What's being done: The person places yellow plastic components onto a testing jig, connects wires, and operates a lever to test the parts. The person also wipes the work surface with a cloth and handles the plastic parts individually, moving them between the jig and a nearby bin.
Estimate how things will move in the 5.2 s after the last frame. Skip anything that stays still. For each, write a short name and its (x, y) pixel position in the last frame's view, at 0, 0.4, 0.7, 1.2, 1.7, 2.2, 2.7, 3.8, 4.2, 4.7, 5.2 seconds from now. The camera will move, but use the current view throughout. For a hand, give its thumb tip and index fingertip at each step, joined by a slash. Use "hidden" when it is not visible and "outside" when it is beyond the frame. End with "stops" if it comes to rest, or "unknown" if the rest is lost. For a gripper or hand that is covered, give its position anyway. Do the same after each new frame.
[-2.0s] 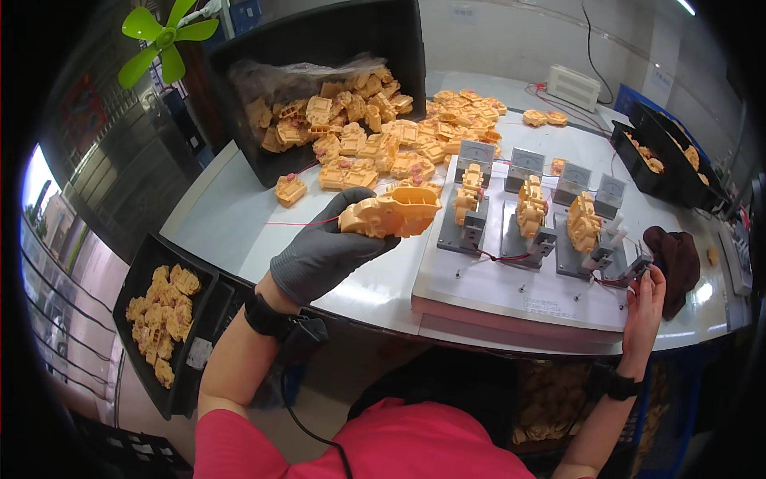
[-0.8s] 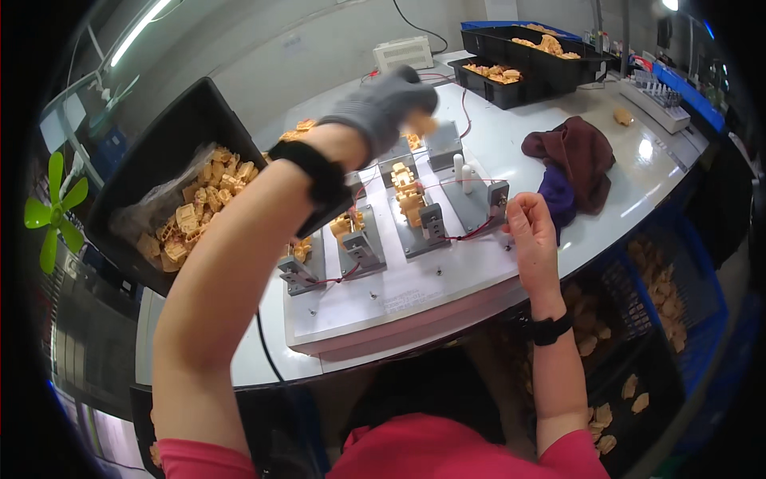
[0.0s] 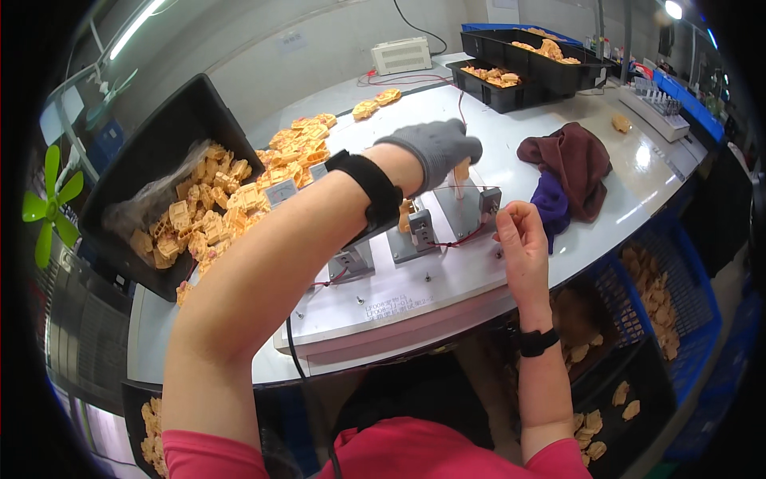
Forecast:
yellow plastic gearbox: (461, 168) (413, 123) (452, 140) (457, 159) (461, 179) stops
left hand: (442, 160)/(464, 156) (396, 123)/(421, 113) (445, 144)/(460, 135) (461, 186)/(476, 184) (360, 214)/(405, 167) (225, 359)/(220, 344) (243, 353)/(238, 341) stops
right hand: (498, 213)/(500, 213) (500, 211)/(502, 213) (502, 213)/(503, 213) (503, 211)/(503, 214) (495, 217)/(505, 198) (517, 218)/(515, 212) (515, 248)/(517, 245) (518, 238)/(523, 229) (515, 214)/(533, 195) (509, 212)/(531, 188) (514, 213)/(536, 194)

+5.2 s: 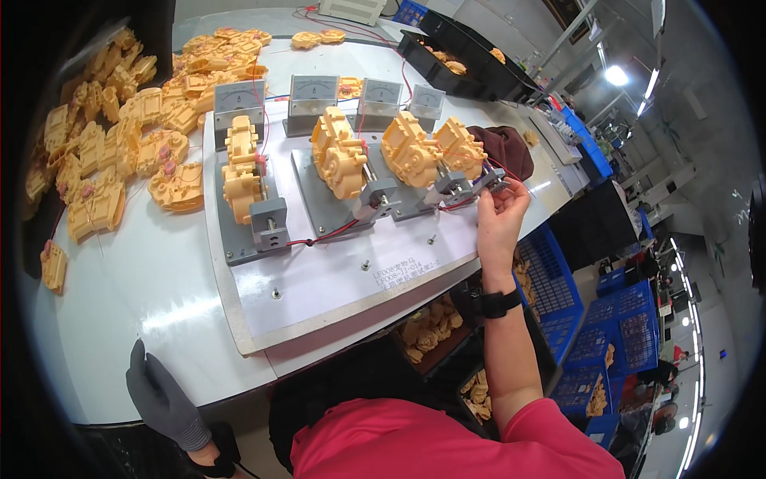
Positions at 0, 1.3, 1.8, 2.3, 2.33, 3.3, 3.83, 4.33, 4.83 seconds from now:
right hand: (482, 190)/(503, 179) (490, 192)/(506, 188) (490, 191)/(505, 187) (490, 192)/(505, 187) (490, 192)/(505, 187) (489, 193)/(505, 189) (489, 191)/(506, 189) (458, 184)/(482, 183) (456, 179)/(477, 177)

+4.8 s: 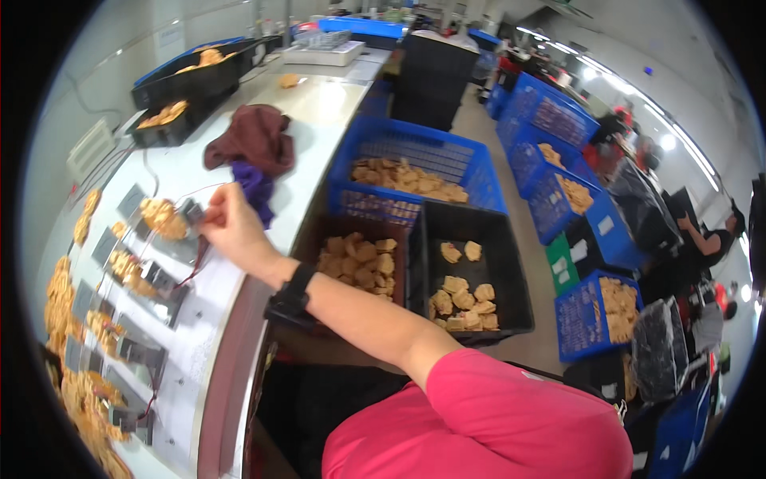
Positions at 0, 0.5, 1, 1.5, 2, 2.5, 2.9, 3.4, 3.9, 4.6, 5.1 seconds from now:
right hand: (204, 224)/(214, 202) (214, 218)/(225, 195) (220, 214)/(230, 190) (222, 211)/(233, 187) stops

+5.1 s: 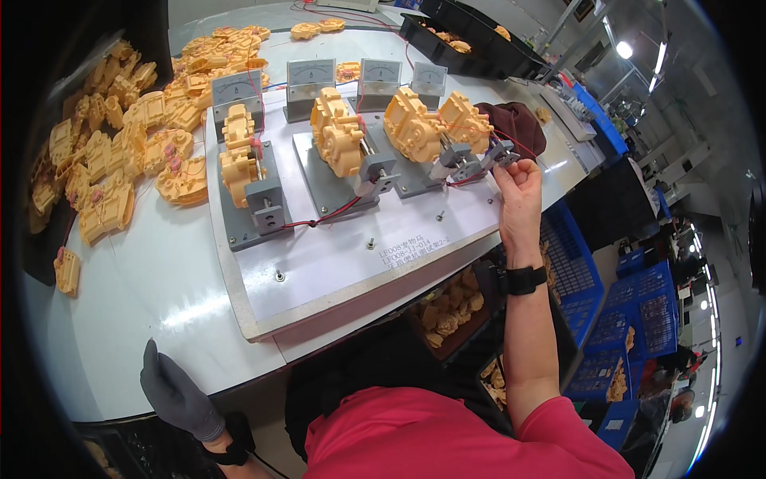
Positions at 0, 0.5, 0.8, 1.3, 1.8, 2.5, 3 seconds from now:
left hand: (162, 363)/(147, 342) (161, 363)/(147, 341) (161, 362)/(148, 343) (161, 361)/(148, 343) (156, 358)/(145, 340) (149, 342)/(139, 325) (147, 341)/(137, 323)
right hand: (497, 166)/(513, 159) (497, 166)/(513, 160) (496, 165)/(514, 161) (503, 176)/(519, 165) (495, 204)/(490, 197) (475, 199)/(472, 190) (474, 198)/(473, 191)

